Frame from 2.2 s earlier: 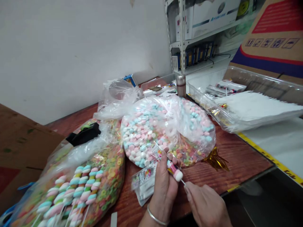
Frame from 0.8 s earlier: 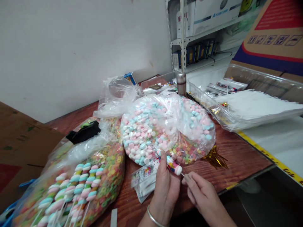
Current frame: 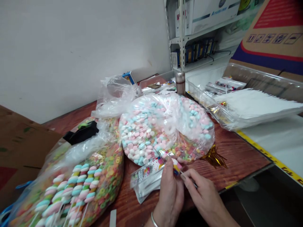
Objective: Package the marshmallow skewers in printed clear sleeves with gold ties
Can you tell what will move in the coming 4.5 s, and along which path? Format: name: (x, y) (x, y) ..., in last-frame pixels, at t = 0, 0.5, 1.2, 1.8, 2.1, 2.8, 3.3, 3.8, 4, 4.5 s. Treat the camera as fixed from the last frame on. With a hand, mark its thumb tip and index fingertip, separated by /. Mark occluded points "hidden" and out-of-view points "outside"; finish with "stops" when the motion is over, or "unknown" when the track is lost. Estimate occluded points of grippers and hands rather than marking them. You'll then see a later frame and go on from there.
pastel marshmallow skewer: (173, 164) (176, 162) (180, 175) (178, 163) (182, 163) (182, 155) (194, 153) (193, 150) (187, 146) (187, 147)
printed clear sleeve: (171, 162) (175, 162) (178, 171) (178, 164) (182, 164) (182, 155) (194, 153) (193, 150) (187, 146) (187, 147)
gold twist tie: hidden hidden hidden hidden hidden (210, 143) (203, 157) (187, 161) (187, 159) (185, 162)
left hand: (171, 159)/(178, 160) (185, 169)/(188, 166) (189, 186)/(189, 177) (180, 171)/(179, 174) (183, 172)/(181, 176) (180, 166)/(181, 168) (180, 161)/(185, 159) (183, 160)/(185, 158) (185, 157)/(187, 159) (182, 162)/(187, 161)
right hand: (184, 178)/(183, 185) (186, 169)/(185, 176) (187, 179)/(184, 191) (227, 155)/(222, 152) (218, 153)/(210, 148) (216, 149)/(211, 149) (204, 159)/(202, 163) (188, 163)/(189, 170) (190, 163)/(188, 160) (189, 165)/(186, 169)

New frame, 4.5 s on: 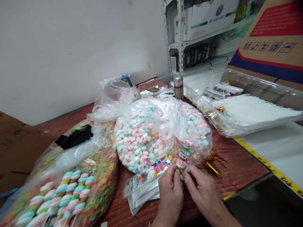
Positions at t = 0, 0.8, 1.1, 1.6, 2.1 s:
pastel marshmallow skewer: (184, 155) (186, 171) (183, 203) hidden hidden
printed clear sleeve: (184, 155) (186, 171) (184, 199) hidden hidden
gold twist tie: (182, 171) (191, 187) hidden hidden hidden
left hand: (179, 171)/(183, 169) (176, 192)/(192, 184) outside unknown
right hand: (185, 175)/(183, 179) (193, 192)/(196, 203) (186, 203)/(180, 204) (153, 176)/(151, 172) (154, 173)/(151, 169)

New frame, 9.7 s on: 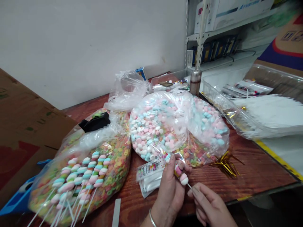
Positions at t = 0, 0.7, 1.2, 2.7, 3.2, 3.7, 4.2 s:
pastel marshmallow skewer: (177, 170) (179, 165) (186, 168) (201, 163) (195, 160) stops
printed clear sleeve: (171, 161) (177, 162) (184, 164) (201, 163) (195, 160) stops
left hand: (175, 156)/(181, 158) (180, 158)/(184, 155) (190, 171)/(196, 167) (200, 175)/(195, 174) (192, 169)/(189, 170) (191, 168)/(189, 170) (189, 169)/(188, 170)
right hand: (193, 188)/(190, 199) (193, 185)/(187, 184) (194, 174)/(192, 184) (242, 154)/(238, 158) (240, 156)/(235, 157) (235, 154)/(232, 157) (238, 154)/(234, 153)

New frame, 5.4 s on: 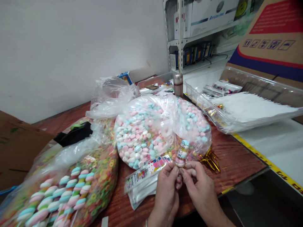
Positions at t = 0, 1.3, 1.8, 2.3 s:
pastel marshmallow skewer: (182, 154) (204, 198) hidden hidden
printed clear sleeve: (182, 154) (204, 198) hidden hidden
left hand: (179, 165)/(180, 166) (194, 207)/(205, 187) unknown
right hand: (184, 170)/(183, 167) (193, 200)/(193, 204) (155, 178)/(151, 171) (156, 185)/(150, 181)

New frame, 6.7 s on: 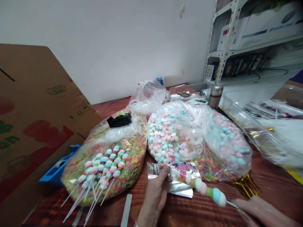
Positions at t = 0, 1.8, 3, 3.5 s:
pastel marshmallow skewer: hidden (194, 185) (185, 175) (183, 172)
printed clear sleeve: (162, 171) (181, 171) (173, 161) (173, 158)
left hand: (168, 167)/(164, 167) (181, 159)/(185, 165) (177, 156)/(181, 161) (175, 154)/(179, 158)

